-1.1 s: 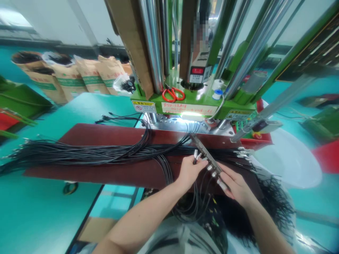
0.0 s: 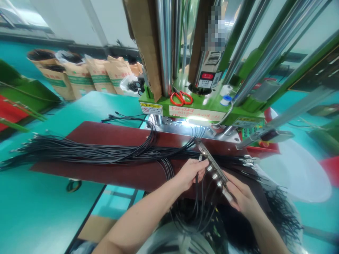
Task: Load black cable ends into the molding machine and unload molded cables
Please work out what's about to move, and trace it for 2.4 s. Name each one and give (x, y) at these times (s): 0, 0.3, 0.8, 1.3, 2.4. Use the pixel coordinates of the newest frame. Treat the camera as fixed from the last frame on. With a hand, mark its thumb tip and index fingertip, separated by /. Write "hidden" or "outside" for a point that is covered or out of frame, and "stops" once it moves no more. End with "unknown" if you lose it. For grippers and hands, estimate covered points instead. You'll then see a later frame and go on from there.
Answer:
metal connector fixture bar: (214, 168) (213, 167) (214, 169) (212, 168) (219, 154)
bunch of black cables: (201, 199) (200, 198) (201, 199) (201, 197) (205, 183)
left hand: (209, 160)/(199, 172) (208, 160)/(200, 173) (203, 158)/(195, 174) (204, 158)/(192, 170) (193, 163)/(191, 168)
right hand: (225, 180)/(218, 170) (223, 181)/(218, 171) (226, 180)/(218, 171) (225, 180)/(218, 171) (235, 163)/(229, 156)

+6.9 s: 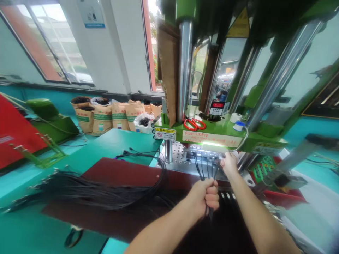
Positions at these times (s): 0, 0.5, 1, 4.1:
metal connector fixture bar: (208, 157) (210, 168) (212, 175) hidden
bunch of black cables: (229, 220) (229, 220) (229, 220) (208, 172)
bunch of black cables with molded plugs: (208, 186) (118, 155) hidden (144, 153)
left hand: (213, 179)/(214, 184) (117, 146)/(119, 151) unknown
right hand: (224, 148)/(223, 153) (228, 165)/(228, 166) (230, 179)/(228, 177) (212, 151)/(208, 147)

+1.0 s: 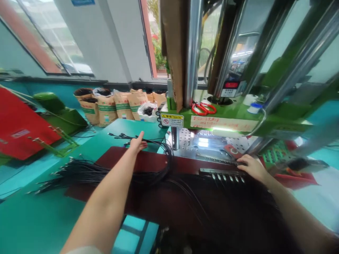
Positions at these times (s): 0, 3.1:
bunch of black cables: (229, 201) (216, 159)
right hand: (239, 164)/(238, 162) (221, 137)/(217, 133)

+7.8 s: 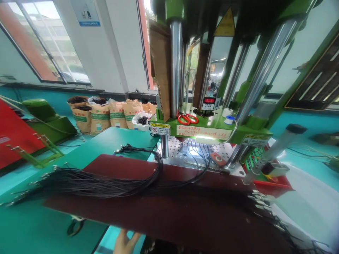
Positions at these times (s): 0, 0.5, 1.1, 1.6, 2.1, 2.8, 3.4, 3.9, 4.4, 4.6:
bunch of black cables: hidden hidden hidden hidden hidden (236, 192) (240, 205) (254, 202) (262, 203) (265, 204)
left hand: (140, 226)/(135, 222) (138, 227)/(132, 222) (140, 225)/(135, 221) (141, 226)/(135, 218) outside/(191, 238) (224, 187)/(222, 186) (231, 210)/(222, 207) (252, 206)/(246, 208) (260, 202)/(255, 205) (266, 201)/(261, 203)

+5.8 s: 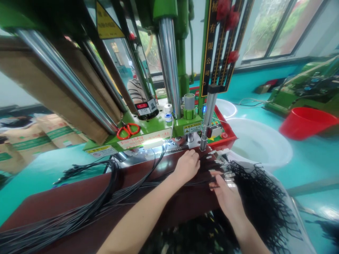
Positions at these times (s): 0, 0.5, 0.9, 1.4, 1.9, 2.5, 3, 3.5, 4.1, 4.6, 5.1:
metal connector fixture bar: hidden hidden hidden (174, 148) (178, 157) (190, 162) (189, 161) (187, 161) (187, 161) (185, 165) (183, 167)
bunch of black cables: (207, 182) (195, 205) (193, 202) (179, 182) (181, 185) (185, 196) (179, 201) (185, 203) (182, 205) (183, 207) (182, 209)
left hand: (199, 162)/(200, 164) (203, 208)/(208, 210) (200, 187)/(203, 197) (184, 165)/(187, 169) (183, 168)/(183, 171) (196, 179)/(192, 181) (184, 172)/(186, 177) (191, 175)/(188, 181) (177, 170)/(179, 174) (186, 173)/(183, 180) (177, 170)/(177, 178)
right hand: (217, 174)/(215, 171) (194, 194)/(187, 189) (186, 173)/(176, 168) (185, 150)/(180, 146) (186, 161)/(186, 161) (198, 169)/(194, 170) (197, 171)/(194, 164) (197, 171)/(195, 164) (196, 173)/(194, 164) (194, 176)/(191, 168) (194, 176)/(191, 169)

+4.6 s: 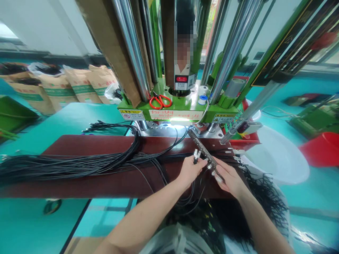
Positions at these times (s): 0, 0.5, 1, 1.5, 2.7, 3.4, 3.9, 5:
metal connector fixture bar: (206, 152) (204, 153) (202, 157) (205, 156) (205, 156) (204, 156) (204, 157) (216, 178)
bunch of black cables: (197, 188) (196, 189) (194, 190) (193, 188) (195, 185) (193, 183) (193, 181) (192, 207)
left hand: (208, 159)/(202, 165) (199, 154)/(197, 161) unknown
right hand: (215, 165)/(209, 157) (215, 165)/(210, 158) (213, 168)/(207, 159) (214, 166)/(209, 158) (216, 165)/(211, 159) (214, 166)/(209, 159) (214, 166)/(209, 159) (230, 206)/(223, 186)

